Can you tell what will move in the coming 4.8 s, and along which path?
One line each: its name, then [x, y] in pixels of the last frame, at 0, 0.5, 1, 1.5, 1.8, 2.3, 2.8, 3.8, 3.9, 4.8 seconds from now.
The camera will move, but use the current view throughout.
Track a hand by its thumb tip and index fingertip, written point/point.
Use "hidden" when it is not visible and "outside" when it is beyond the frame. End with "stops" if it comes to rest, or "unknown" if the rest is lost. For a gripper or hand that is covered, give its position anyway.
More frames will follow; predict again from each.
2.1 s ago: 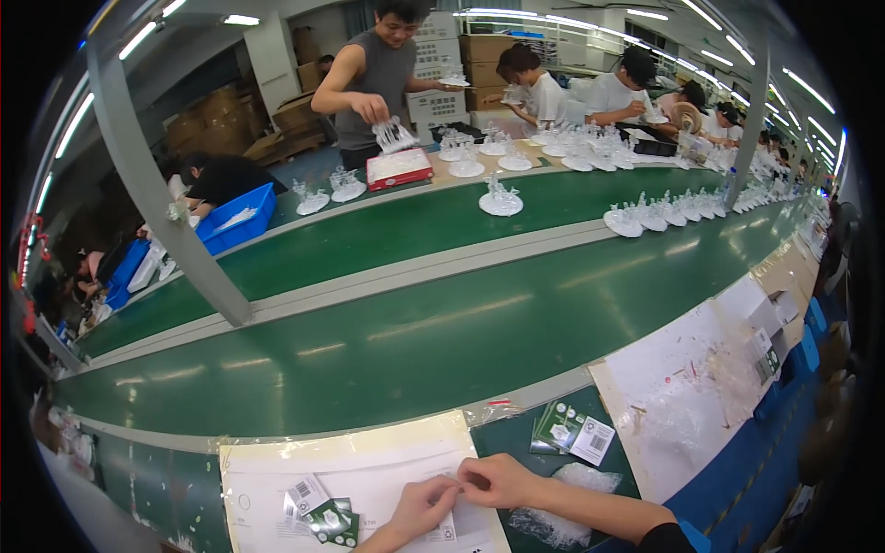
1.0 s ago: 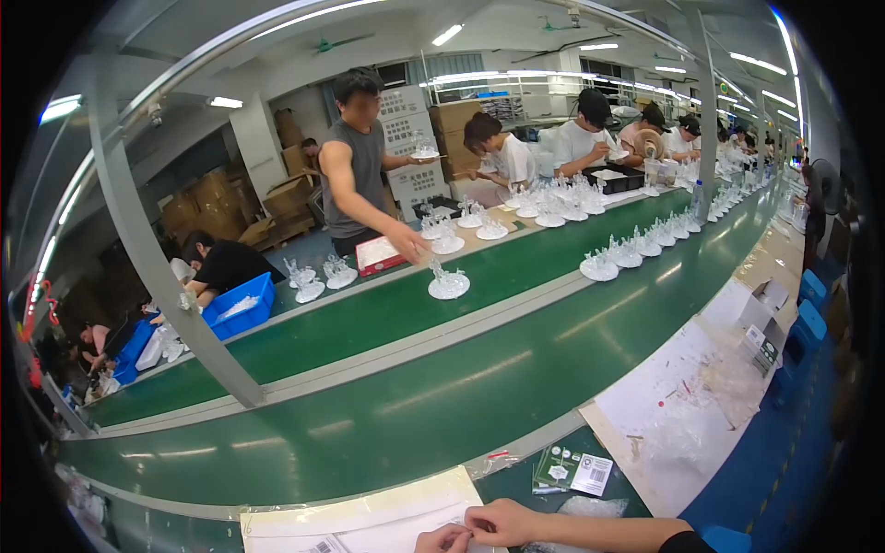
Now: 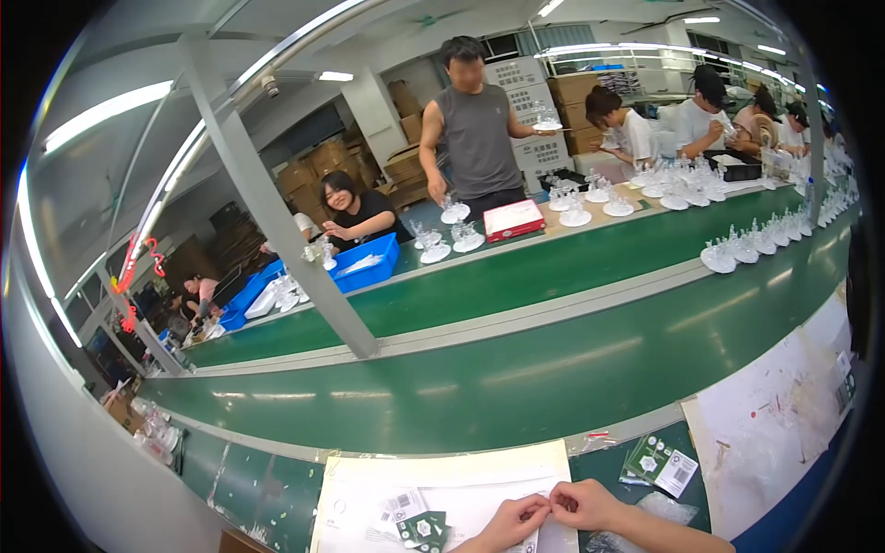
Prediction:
green and white barcode hang tag: [527, 542] [527, 543] hidden hidden hidden hidden hidden [550, 534] stops
left hand: [546, 511]/[550, 507] [548, 511]/[552, 508] [544, 510]/[547, 508] [541, 509]/[543, 511] [530, 506]/[531, 510] [534, 508]/[535, 511] [518, 500]/[521, 499] [570, 500]/[573, 499] [566, 500]/[569, 498] [566, 494]/[566, 498]
right hand: [551, 512]/[555, 506] [556, 512]/[558, 505] [549, 514]/[550, 505] [545, 515]/[553, 507] [529, 515]/[541, 509] [532, 515]/[545, 511] [526, 510]/[537, 505] [570, 503]/[576, 497] [570, 502]/[575, 496] [579, 492]/[582, 491]

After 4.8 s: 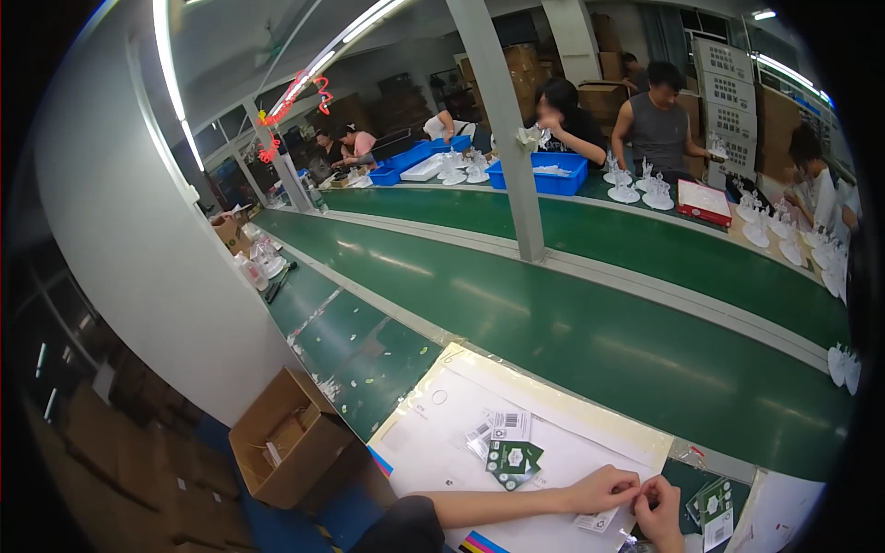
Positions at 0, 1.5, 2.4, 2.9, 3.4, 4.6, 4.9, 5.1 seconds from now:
green and white barcode hang tag: [597, 518] [620, 501] [692, 521] [674, 497] [691, 488] stops
left hand: [634, 492]/[629, 496] [611, 488]/[621, 468] [600, 470]/[608, 453] [661, 480]/[665, 467] [679, 479]/[679, 475] [521, 447]/[530, 428] [493, 484]/[505, 443] [482, 458]/[492, 444]
right hand: [639, 496]/[642, 497] [662, 477]/[663, 477] [797, 460]/[795, 460] [696, 532]/[723, 504] [714, 520]/[732, 502] outside outside outside

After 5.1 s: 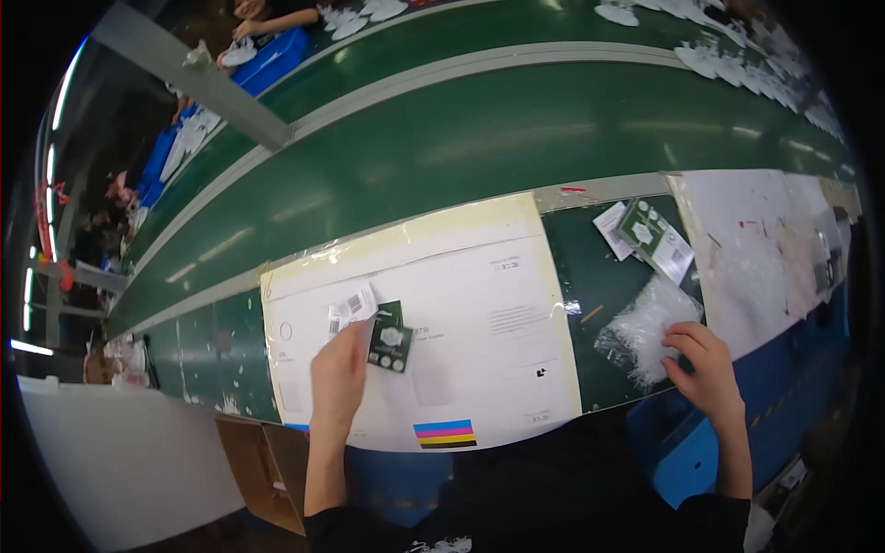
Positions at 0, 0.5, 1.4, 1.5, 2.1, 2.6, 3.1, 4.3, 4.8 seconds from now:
green and white barcode hang tag: [390, 343] [520, 411] [553, 400] [551, 379] [540, 351] [542, 359] [551, 276] [545, 272] [536, 277]
left hand: [364, 343]/[360, 322] [508, 414]/[490, 417] [545, 405]/[548, 386] [543, 393]/[544, 373] [535, 359]/[534, 353] [532, 363]/[533, 356] [541, 288]/[542, 280] [541, 279]/[539, 274] [531, 281]/[530, 270]
right hand: [672, 362]/[675, 343] [550, 414]/[562, 405] [586, 399]/[583, 386] [632, 356]/[625, 352] [661, 297]/[663, 282] [642, 347]/[650, 326] [648, 328]/[653, 322] [702, 260]/[699, 259] [627, 226]/[625, 232]

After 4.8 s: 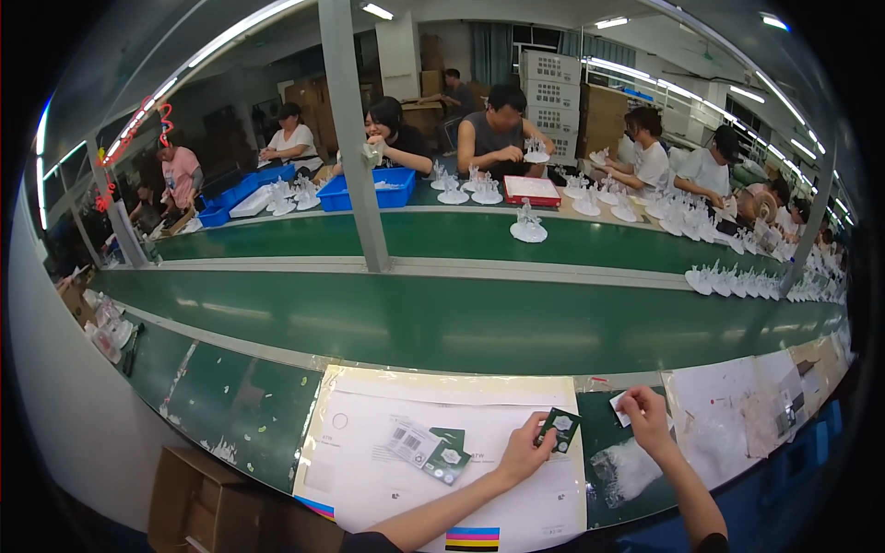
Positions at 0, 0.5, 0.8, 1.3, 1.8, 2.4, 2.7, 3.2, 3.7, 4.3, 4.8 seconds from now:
left hand: [556, 430]/[555, 424] [549, 439]/[552, 431] [544, 433]/[547, 421] [558, 424]/[565, 403] [552, 426]/[563, 405] [554, 424]/[565, 403] [555, 427]/[564, 401] [555, 423]/[561, 410] [556, 427]/[562, 415] [547, 421]/[547, 414] [536, 409]/[537, 409]
right hand: [627, 395]/[625, 401] [588, 376]/[584, 381] [569, 413]/[569, 412] [568, 420]/[572, 419] [568, 418]/[575, 416] [571, 415]/[578, 413] [570, 413]/[575, 412] [564, 425]/[571, 420] [566, 425]/[569, 418] stops

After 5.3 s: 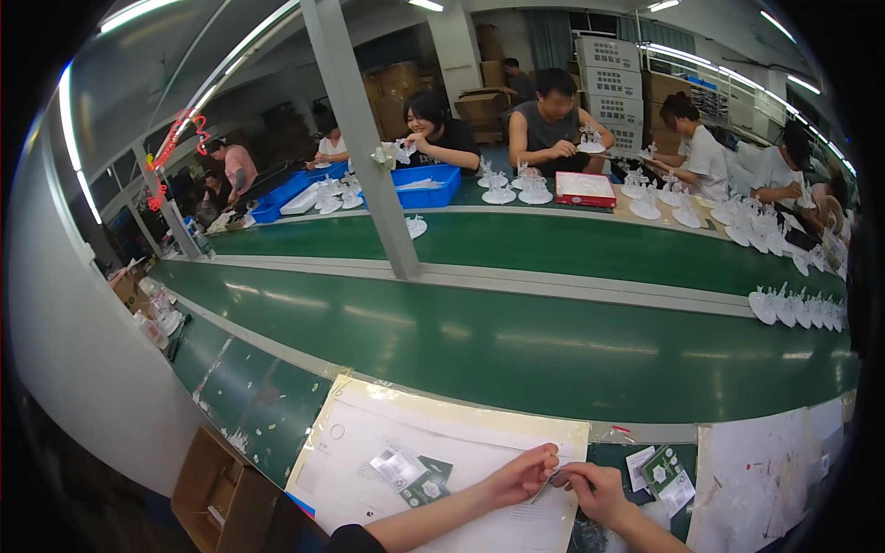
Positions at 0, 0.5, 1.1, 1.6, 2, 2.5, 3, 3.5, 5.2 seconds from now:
green and white barcode hang tag: [548, 484] [552, 498] [561, 489] [564, 497] [563, 491] [569, 499] [557, 497] stops
left hand: [544, 450]/[550, 451] [553, 455]/[559, 455] [552, 462]/[558, 459] [557, 476]/[565, 468] [555, 474]/[554, 454] [555, 478]/[558, 471] stops

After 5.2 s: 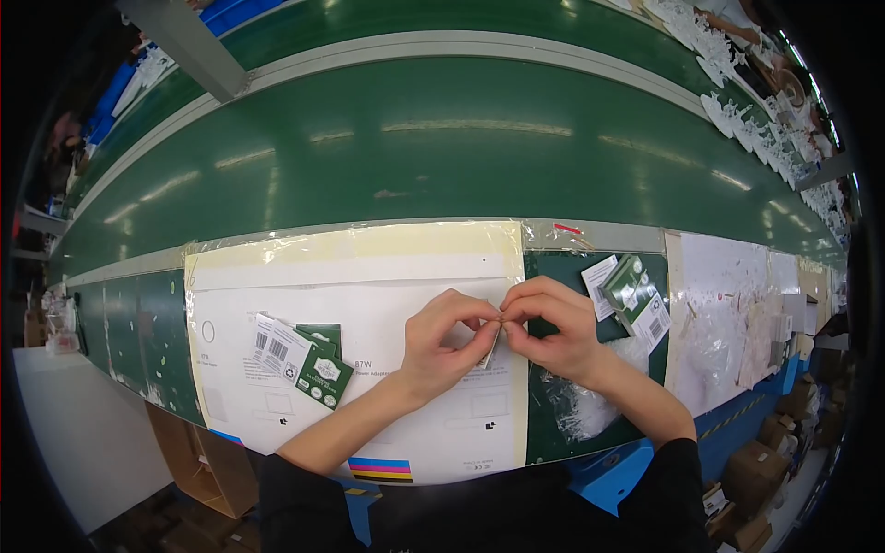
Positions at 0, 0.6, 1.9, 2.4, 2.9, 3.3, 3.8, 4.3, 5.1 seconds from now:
green and white barcode hang tag: [491, 348] [494, 341] [487, 339] [492, 342] [503, 358] [492, 353] [493, 333] [507, 330] [505, 302]
left hand: [489, 326]/[492, 314] [486, 321]/[488, 300] [487, 312]/[487, 310] [495, 313]/[499, 306] [497, 330]/[500, 323] [490, 323]/[496, 313] [483, 307]/[492, 293] [501, 308]/[504, 307] [478, 294]/[484, 290]

